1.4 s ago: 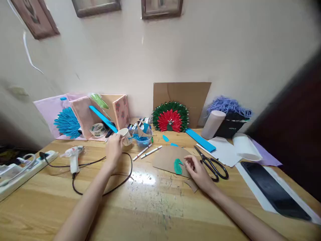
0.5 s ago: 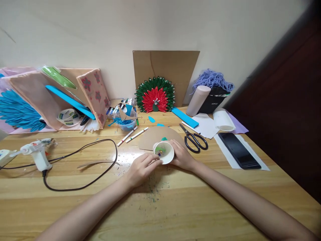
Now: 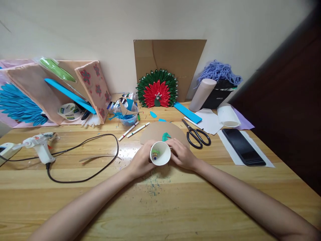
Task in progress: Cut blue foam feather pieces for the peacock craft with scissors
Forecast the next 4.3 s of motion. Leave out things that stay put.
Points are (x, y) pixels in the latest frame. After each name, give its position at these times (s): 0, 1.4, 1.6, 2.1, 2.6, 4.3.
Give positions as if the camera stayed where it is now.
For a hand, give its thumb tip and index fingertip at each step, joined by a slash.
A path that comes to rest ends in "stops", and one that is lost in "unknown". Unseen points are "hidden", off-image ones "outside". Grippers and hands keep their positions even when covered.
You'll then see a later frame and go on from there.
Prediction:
right hand: (169, 151)/(163, 145) (154, 172)/(151, 162) (153, 173)/(152, 161) (160, 163)/(155, 154) (159, 165)/(155, 161) unknown

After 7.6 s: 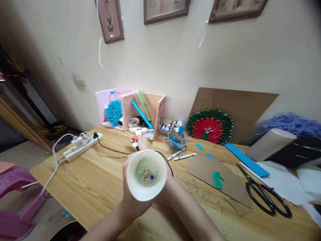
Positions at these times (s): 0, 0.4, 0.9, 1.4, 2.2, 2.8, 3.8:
white paper cup: (146, 175) (157, 140) (160, 140) stops
green peacock body cutout: (217, 180) (217, 180) (217, 180) (217, 176) (217, 172) stops
white hot glue gun: hidden (267, 174) (282, 201) (288, 202) (282, 203) (272, 202) (272, 203)
left hand: (159, 178)/(140, 155) (165, 145)/(154, 133) (168, 145)/(157, 137) (225, 184)/(213, 174) (219, 172)/(215, 180) stops

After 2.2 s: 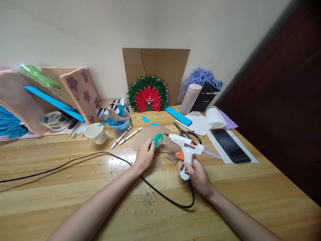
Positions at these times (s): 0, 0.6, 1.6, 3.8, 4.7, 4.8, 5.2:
green peacock body cutout: (157, 139) (158, 140) (159, 140) (74, 154) (86, 154) (86, 154) (89, 154)
white hot glue gun: (187, 150) (184, 150) (184, 150) (34, 171) stops
left hand: (155, 141)/(153, 150) (156, 142)/(153, 150) (156, 142)/(153, 150) (56, 166)/(73, 169) (76, 161)/(85, 166) (75, 161)/(85, 165) (78, 161)/(87, 165)
right hand: (182, 161)/(180, 170) (180, 161)/(178, 169) (180, 160)/(176, 163) unknown

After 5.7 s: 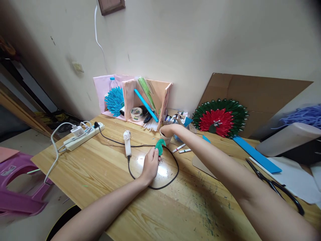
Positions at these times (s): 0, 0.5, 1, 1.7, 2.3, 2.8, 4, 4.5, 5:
green peacock body cutout: (160, 146) (161, 147) (167, 153) (180, 163) (189, 166) (190, 168) stops
tiny craft eye bead: hidden hidden (168, 128) (193, 150) (195, 153) (202, 164) stops
left hand: (158, 148)/(160, 156) (159, 149)/(161, 156) (165, 154)/(165, 163) (178, 163)/(174, 174) (187, 167)/(184, 175) (187, 168)/(184, 177) stops
right hand: (161, 140)/(161, 137) (167, 133)/(167, 136) (168, 130)/(166, 131) (193, 151)/(194, 154) (197, 153)/(194, 153) (203, 164)/(203, 165) stops

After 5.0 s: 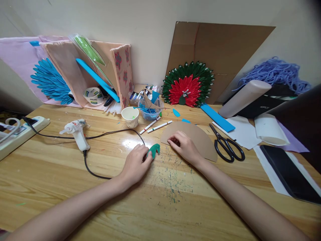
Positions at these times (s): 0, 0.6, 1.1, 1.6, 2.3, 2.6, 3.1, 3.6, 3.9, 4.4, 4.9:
tiny craft eye bead: (168, 141) (161, 148) (160, 149) (160, 149) (162, 145) (161, 146) (161, 146) (162, 146) (162, 146) (158, 140) (157, 141)
right hand: (170, 141)/(170, 143) (163, 148)/(161, 150) (162, 149)/(160, 151) (162, 149)/(160, 151) (161, 145)/(162, 147) (160, 146)/(162, 147) (160, 146)/(162, 148) (161, 145)/(163, 149) (160, 147)/(162, 148) (162, 140)/(161, 147) (160, 144)/(161, 149)

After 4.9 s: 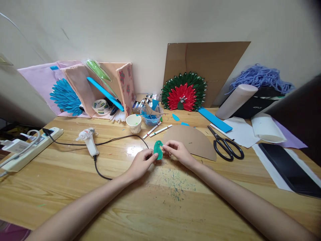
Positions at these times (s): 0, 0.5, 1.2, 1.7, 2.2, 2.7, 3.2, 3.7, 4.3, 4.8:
green peacock body cutout: (158, 149) (160, 153) (159, 154) (159, 155) (159, 154) (159, 154) (159, 154) (159, 154) (158, 148) (188, 122)
tiny craft eye bead: (160, 143) (162, 148) (162, 149) (162, 150) (162, 148) (162, 149) (162, 149) (162, 148) (161, 142) (188, 117)
right hand: (162, 146)/(163, 151) (163, 146)/(165, 151) (163, 148)/(165, 151) (163, 150)/(167, 154) (164, 147)/(165, 152) (163, 149)/(166, 154) (163, 149)/(166, 153) (165, 146)/(166, 151) (166, 146)/(163, 151) (193, 117)/(192, 124)

